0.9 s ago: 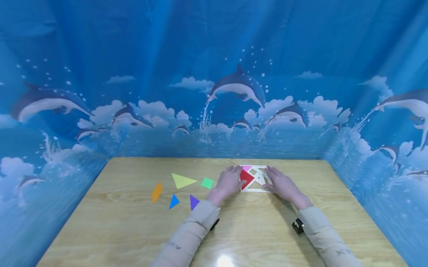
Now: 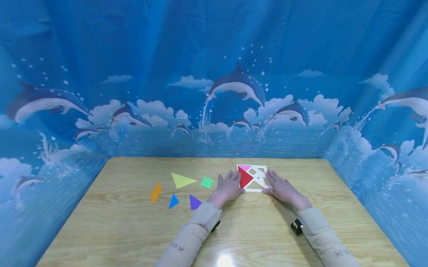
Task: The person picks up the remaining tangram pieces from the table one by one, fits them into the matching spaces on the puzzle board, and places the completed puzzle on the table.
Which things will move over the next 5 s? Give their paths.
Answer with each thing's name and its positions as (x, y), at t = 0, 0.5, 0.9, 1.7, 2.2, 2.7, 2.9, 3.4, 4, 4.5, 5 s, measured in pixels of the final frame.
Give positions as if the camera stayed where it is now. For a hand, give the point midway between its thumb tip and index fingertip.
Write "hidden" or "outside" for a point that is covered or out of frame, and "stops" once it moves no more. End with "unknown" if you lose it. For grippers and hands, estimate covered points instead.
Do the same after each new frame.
white square tangram puzzle board: (254, 178) (252, 179) (252, 180) (250, 182) (249, 183) (249, 184) (248, 185) (247, 186) (246, 188) stops

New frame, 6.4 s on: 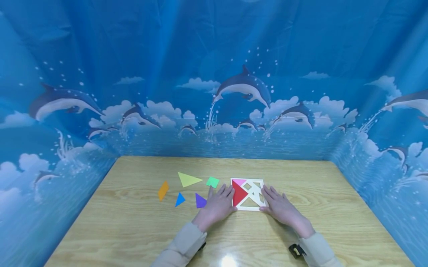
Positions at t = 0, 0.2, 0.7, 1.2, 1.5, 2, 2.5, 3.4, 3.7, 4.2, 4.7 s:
white square tangram puzzle board: (248, 194) (248, 195) (247, 196) (245, 197) (245, 198) (243, 199) (241, 200) (239, 202) (238, 203) (236, 205) (234, 206)

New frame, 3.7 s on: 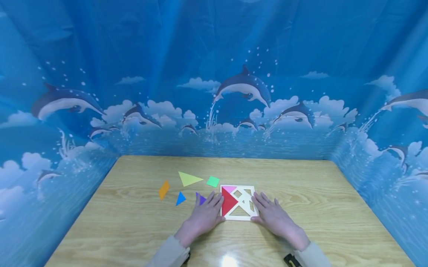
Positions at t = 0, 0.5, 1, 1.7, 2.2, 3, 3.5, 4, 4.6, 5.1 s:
white square tangram puzzle board: (238, 202) (236, 204) (234, 205) (232, 208) (229, 211) (226, 215) stops
right hand: (251, 209) (250, 210) (248, 213) (247, 216) (245, 217) (242, 221) stops

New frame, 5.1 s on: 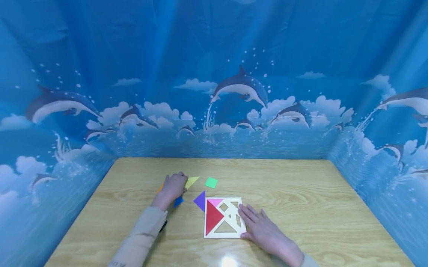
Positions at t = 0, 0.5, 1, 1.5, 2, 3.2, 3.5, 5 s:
large yellow triangle piece: (187, 181) (186, 183) (186, 186) (189, 184) (196, 189) (207, 201) (213, 203) (224, 228)
left hand: (185, 185) (185, 189) (185, 192) (190, 183) (193, 187) (204, 196) (206, 201) (225, 224)

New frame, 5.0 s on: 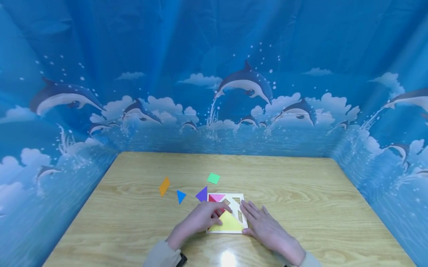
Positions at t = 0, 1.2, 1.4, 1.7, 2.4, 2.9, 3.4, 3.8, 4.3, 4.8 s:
orange parallelogram piece: (165, 186) (165, 186) (165, 186) (165, 186) (165, 186) (165, 186) (166, 182) (183, 178) (204, 183) (217, 192)
left hand: (227, 219) (222, 210) (218, 206) (206, 192) (160, 179) (163, 187) (165, 180) (182, 172) (204, 176) (217, 184)

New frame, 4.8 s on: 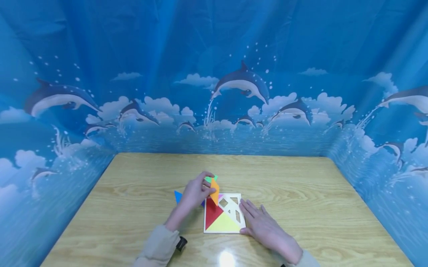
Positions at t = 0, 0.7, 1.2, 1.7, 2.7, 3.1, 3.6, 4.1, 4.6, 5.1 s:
orange parallelogram piece: (215, 192) (235, 208) (238, 215) stops
green square piece: (211, 178) (211, 178) (211, 178) (211, 178) (211, 178) (211, 178) (212, 180) (210, 182) (213, 178) (219, 187)
left hand: (215, 184) (232, 200) (234, 207) (236, 208) (208, 182) (208, 177) (214, 181) (212, 183) (215, 174) (221, 183)

